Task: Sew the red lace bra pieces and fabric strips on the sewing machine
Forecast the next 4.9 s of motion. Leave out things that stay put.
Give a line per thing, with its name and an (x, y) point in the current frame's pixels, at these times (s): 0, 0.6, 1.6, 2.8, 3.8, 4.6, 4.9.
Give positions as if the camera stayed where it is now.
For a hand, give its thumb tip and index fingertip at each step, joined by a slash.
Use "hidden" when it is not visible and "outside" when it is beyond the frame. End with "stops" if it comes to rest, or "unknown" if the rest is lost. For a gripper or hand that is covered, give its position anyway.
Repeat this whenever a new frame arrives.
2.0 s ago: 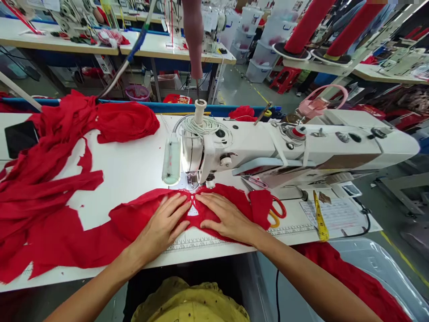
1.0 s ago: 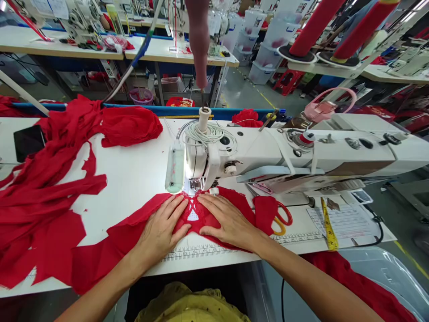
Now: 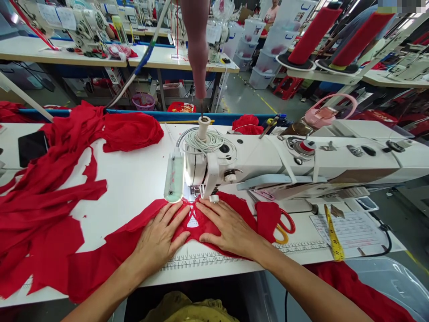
left hand: (186, 230)/(190, 208) (186, 230)/(195, 215) (187, 220)/(192, 216) (189, 224)/(192, 209) (186, 231)/(185, 202) stops
right hand: (199, 238)/(196, 204) (196, 222)/(193, 202) (194, 221)/(193, 203) (194, 228)/(196, 201) (199, 243)/(196, 203) stops

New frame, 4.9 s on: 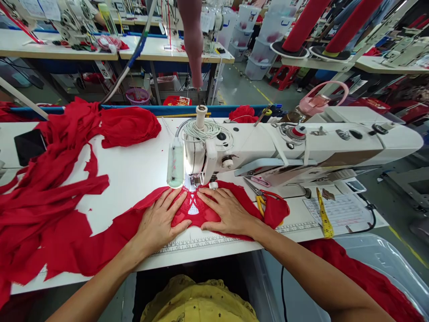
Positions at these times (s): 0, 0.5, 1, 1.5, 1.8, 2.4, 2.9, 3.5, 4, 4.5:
red lace bra with white center panel: (193, 213) (193, 213) (193, 213) (193, 213) (193, 213) (195, 212) (209, 263) outside outside outside
left hand: (188, 219)/(185, 192) (187, 218)/(186, 192) (187, 218)/(186, 192) (187, 217)/(186, 192) (187, 217)/(186, 192) (174, 235)/(182, 219) unknown
right hand: (201, 228)/(196, 193) (201, 228)/(196, 193) (201, 228)/(197, 193) (201, 228)/(196, 192) (201, 228)/(196, 192) (222, 235)/(214, 219) (254, 280)/(238, 272) unknown

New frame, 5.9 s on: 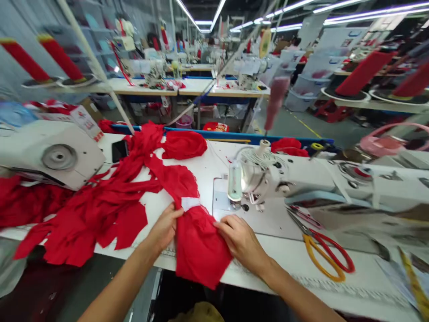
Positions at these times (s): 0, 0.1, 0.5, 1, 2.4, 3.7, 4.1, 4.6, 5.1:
red lace bra with white center panel: (192, 215) (192, 217) (193, 224) (197, 198) (210, 192) (206, 188) (203, 181) (202, 177) (202, 175)
left hand: (187, 208)/(185, 199) (189, 214)/(188, 203) (191, 219)/(192, 211) (212, 242)/(225, 236) unknown
right hand: (224, 226)/(213, 224) (228, 231)/(214, 231) (233, 244)/(220, 246) (234, 216)/(220, 207) (230, 251)/(230, 239) (236, 214)/(233, 202) (232, 226)/(230, 213) stops

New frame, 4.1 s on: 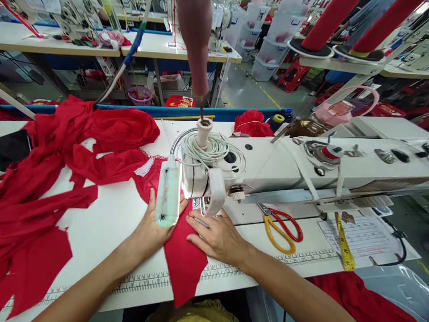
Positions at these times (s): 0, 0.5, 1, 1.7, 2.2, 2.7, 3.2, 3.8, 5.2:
red lace bra with white center panel: (151, 183) (150, 178) (148, 175) (151, 202) (109, 223) (80, 291) outside (147, 283) (174, 253)
left hand: (173, 216)/(190, 202) (171, 215)/(183, 202) (174, 205)/(183, 200) (120, 211)/(120, 212) (101, 223)/(106, 221) outside/(111, 283) unknown
right hand: (189, 236)/(186, 219) (188, 237)/(187, 215) (188, 239)/(186, 216) (188, 239)/(183, 233) (190, 240)/(182, 236) (108, 286)/(79, 286) outside (218, 261)/(217, 253) (244, 282)/(229, 269)

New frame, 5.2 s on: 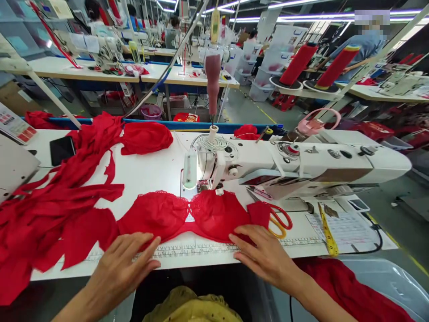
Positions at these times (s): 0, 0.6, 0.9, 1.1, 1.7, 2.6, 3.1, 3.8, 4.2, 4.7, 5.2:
red lace bra with white center panel: (190, 221) (198, 221) stops
left hand: (146, 250)/(160, 238) (194, 226)/(194, 202) (198, 222)/(199, 204) (197, 224)/(197, 202) (197, 225)/(195, 202) (196, 224)/(195, 203) (196, 224)/(195, 204) (192, 215)/(196, 205) (192, 211)/(198, 204) stops
right hand: (242, 243)/(230, 235) (209, 227)/(203, 206) (202, 224)/(198, 201) (202, 227)/(199, 200) (202, 230)/(200, 200) (202, 229)/(200, 199) (201, 228)/(200, 200) (211, 208)/(204, 201) (202, 208)/(198, 199) (204, 208)/(200, 201) (201, 213)/(200, 201)

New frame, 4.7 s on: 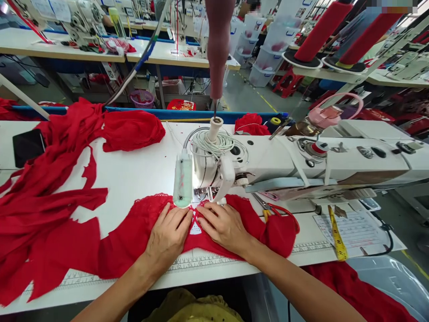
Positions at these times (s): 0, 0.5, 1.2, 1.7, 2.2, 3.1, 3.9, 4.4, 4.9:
red lace bra with white center panel: (195, 231) (195, 231) (195, 229) (195, 229) (195, 229) (197, 232) (152, 273) (158, 267) (122, 266)
left hand: (183, 221)/(194, 213) (183, 221)/(193, 212) (184, 221)/(193, 213) (180, 221)/(193, 212) (178, 221)/(193, 212) (189, 213)/(187, 205) (138, 235)/(145, 234) (158, 239)/(162, 239) (133, 211)/(140, 215)
right hand: (202, 217)/(197, 208) (198, 222)/(197, 207) (199, 221)/(198, 206) (199, 221)/(198, 206) (199, 220)/(199, 206) (219, 209)/(219, 209) (154, 246)/(146, 243) (164, 235)/(170, 238) (144, 228)/(151, 233)

